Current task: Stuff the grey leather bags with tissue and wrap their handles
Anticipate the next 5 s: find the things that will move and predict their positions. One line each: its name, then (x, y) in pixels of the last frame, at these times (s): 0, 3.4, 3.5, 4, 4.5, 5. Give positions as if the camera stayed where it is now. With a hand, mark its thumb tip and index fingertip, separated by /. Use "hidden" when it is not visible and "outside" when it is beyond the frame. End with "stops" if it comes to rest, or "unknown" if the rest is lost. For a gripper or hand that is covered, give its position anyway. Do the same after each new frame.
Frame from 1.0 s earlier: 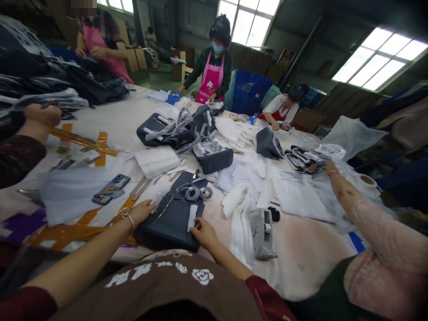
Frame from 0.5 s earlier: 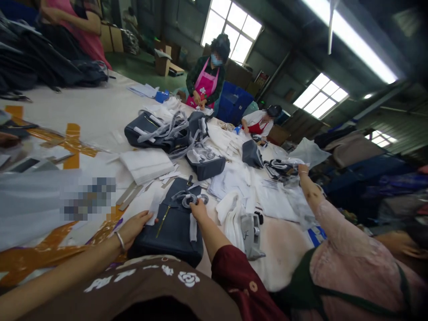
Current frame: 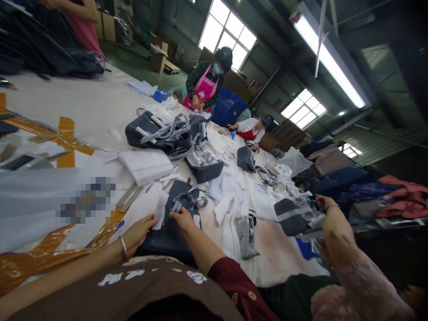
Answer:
white tissue wrap: (160, 210) hidden (171, 222) stops
grey cardboard strip: hidden (136, 196) (136, 196) (131, 189) (126, 202) (145, 211)
left hand: (162, 218)/(163, 218) (151, 214)/(150, 217) (137, 207)/(136, 209) (130, 196)/(127, 195) (126, 199)/(129, 204) (141, 220)/(138, 219)

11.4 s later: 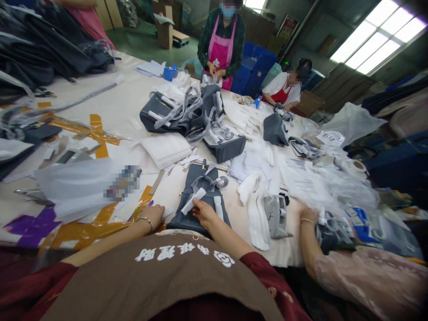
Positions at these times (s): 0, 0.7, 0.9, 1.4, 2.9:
grey cardboard strip: (167, 213) (168, 199) (169, 195) (170, 186) (170, 186)
short grey cardboard strip: hidden (160, 176) (161, 176) (160, 174) (185, 193)
left hand: (164, 218)/(163, 215) (163, 183)/(160, 186) (163, 181)/(161, 183) (160, 176)/(159, 179) (188, 197)/(189, 198)

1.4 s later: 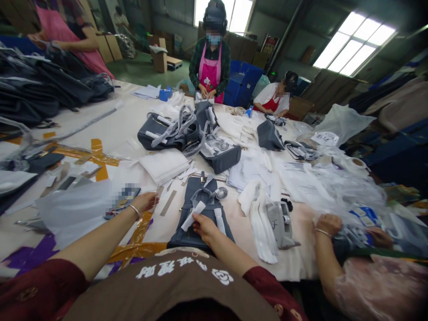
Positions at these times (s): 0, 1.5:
short grey cardboard strip: (158, 192) (185, 208)
left hand: (158, 193)/(158, 196) (188, 212)/(189, 213)

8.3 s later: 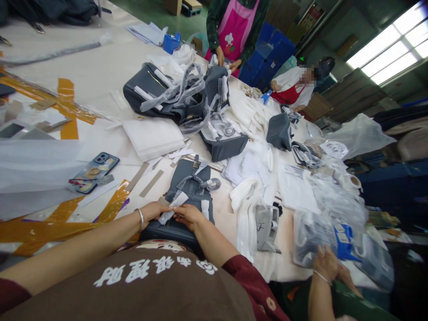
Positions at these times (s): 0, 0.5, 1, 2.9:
right hand: (249, 245)/(243, 235) (299, 243)/(294, 256) (308, 247)/(309, 259) (172, 207)/(172, 216)

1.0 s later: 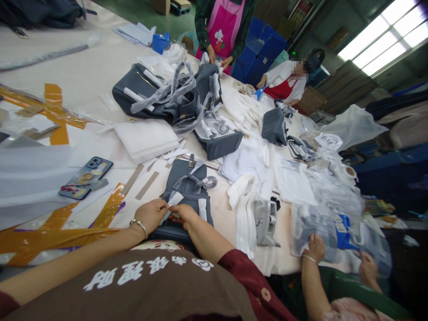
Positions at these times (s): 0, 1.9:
right hand: (302, 239)/(304, 251) (169, 208)/(169, 217)

